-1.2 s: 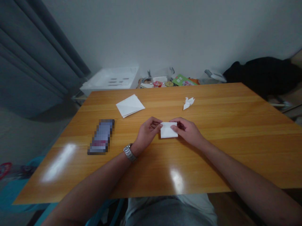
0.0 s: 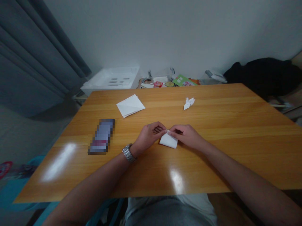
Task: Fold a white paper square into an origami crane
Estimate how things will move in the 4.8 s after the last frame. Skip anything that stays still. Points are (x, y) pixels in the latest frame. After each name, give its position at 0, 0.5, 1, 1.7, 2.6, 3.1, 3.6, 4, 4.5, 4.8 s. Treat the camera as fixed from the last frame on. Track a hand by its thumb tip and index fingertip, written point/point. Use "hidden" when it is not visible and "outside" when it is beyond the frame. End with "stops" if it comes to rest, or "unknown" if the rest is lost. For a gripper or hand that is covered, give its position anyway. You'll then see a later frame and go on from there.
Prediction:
folded white origami paper: (169, 139) (171, 128) (171, 128) (170, 127) (168, 131) (165, 132) (167, 136) (168, 133) (169, 133) (170, 131)
left hand: (167, 132)/(166, 131) (168, 130)/(166, 130) (165, 126)/(165, 127) (163, 124)/(165, 125) (164, 125)/(165, 128) (162, 123)/(162, 126) (165, 126)/(166, 129) (165, 127)/(166, 127) (166, 127)/(166, 128) (166, 129)/(167, 130)
right hand: (169, 133)/(169, 136) (175, 123)/(174, 125) (175, 122)/(175, 125) (174, 122)/(174, 125) (173, 124)/(171, 125) (171, 125)/(170, 127) (170, 128)/(169, 130) (171, 126)/(171, 128) (173, 126)/(172, 128) (174, 125)/(173, 126)

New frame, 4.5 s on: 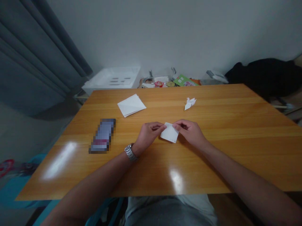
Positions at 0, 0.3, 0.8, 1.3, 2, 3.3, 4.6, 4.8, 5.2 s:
folded white origami paper: (170, 132) (171, 131) (173, 129) (172, 129) (168, 139) (168, 128) (168, 129) (166, 128) (164, 131)
left hand: (167, 127)/(167, 128) (167, 128)/(168, 130) (168, 129)/(168, 133) (167, 128)/(167, 133) (166, 128)/(165, 130) (163, 125)/(162, 128) (163, 126)/(161, 122) (161, 124)/(161, 122) (160, 127)/(160, 125)
right hand: (173, 126)/(172, 128) (175, 124)/(174, 126) (176, 122)/(175, 124) (176, 123)/(175, 124) (171, 130)/(171, 133) (177, 122)/(176, 126) (176, 123)/(177, 126) (175, 126)/(175, 126) (169, 139)/(165, 130)

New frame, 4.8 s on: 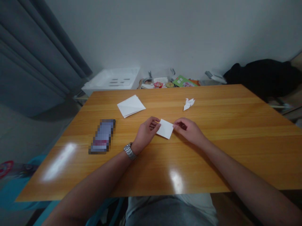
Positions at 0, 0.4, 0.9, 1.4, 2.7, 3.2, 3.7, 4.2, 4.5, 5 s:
left hand: (160, 125)/(160, 122) (159, 128)/(159, 126) (162, 130)/(161, 126) (158, 128)/(157, 122) (165, 135)/(162, 128) (164, 131)/(163, 129) (164, 134)/(163, 126) (164, 134)/(166, 121) (164, 134)/(170, 121) (167, 136)/(168, 128)
right hand: (174, 126)/(174, 126) (168, 139)/(165, 131) (169, 137)/(164, 131) (169, 140)/(165, 136) (175, 129)/(173, 128) (174, 129)/(172, 129) (173, 130)/(172, 128) (173, 130)/(171, 119) (174, 129)/(172, 122) (178, 128)/(176, 127)

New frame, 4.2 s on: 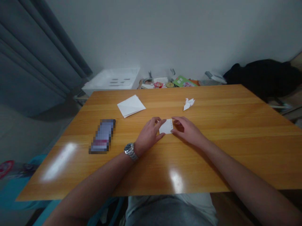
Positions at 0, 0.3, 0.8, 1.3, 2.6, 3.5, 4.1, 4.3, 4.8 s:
left hand: (164, 134)/(166, 121) (164, 134)/(170, 121) (167, 136)/(168, 127) (167, 137)/(166, 126) (170, 145)/(174, 137) stops
right hand: (173, 130)/(171, 119) (173, 128)/(172, 122) (178, 127)/(176, 127) (176, 133)/(170, 132) (174, 126)/(175, 125) stops

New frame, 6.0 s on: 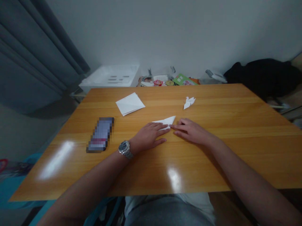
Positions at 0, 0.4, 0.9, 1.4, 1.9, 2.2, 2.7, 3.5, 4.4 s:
folded white origami paper: (166, 123) (166, 123) (166, 123) (165, 123) (165, 123) (165, 123) (166, 123) (166, 122) (170, 140)
left hand: (166, 141)/(172, 130) (167, 141)/(171, 130) (167, 141)/(171, 130) (166, 141)/(171, 131) (166, 141)/(171, 131) (166, 140)/(170, 131) (166, 140)/(171, 130) (162, 124)/(164, 124) (166, 126)/(166, 124)
right hand: (176, 133)/(170, 128) (175, 135)/(169, 130) (176, 132)/(170, 131) (179, 124)/(173, 120) (182, 120)/(178, 114) (180, 124)/(174, 117) (179, 123)/(176, 121) (175, 126)/(174, 120) (169, 131)/(170, 134)

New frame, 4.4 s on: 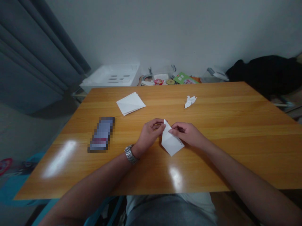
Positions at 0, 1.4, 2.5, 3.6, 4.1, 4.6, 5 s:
left hand: (167, 126)/(167, 124) (165, 124)/(167, 123) (163, 122)/(166, 123) (165, 123)/(164, 127) (167, 124)/(165, 126) (169, 127)/(166, 130) (169, 127)/(168, 129)

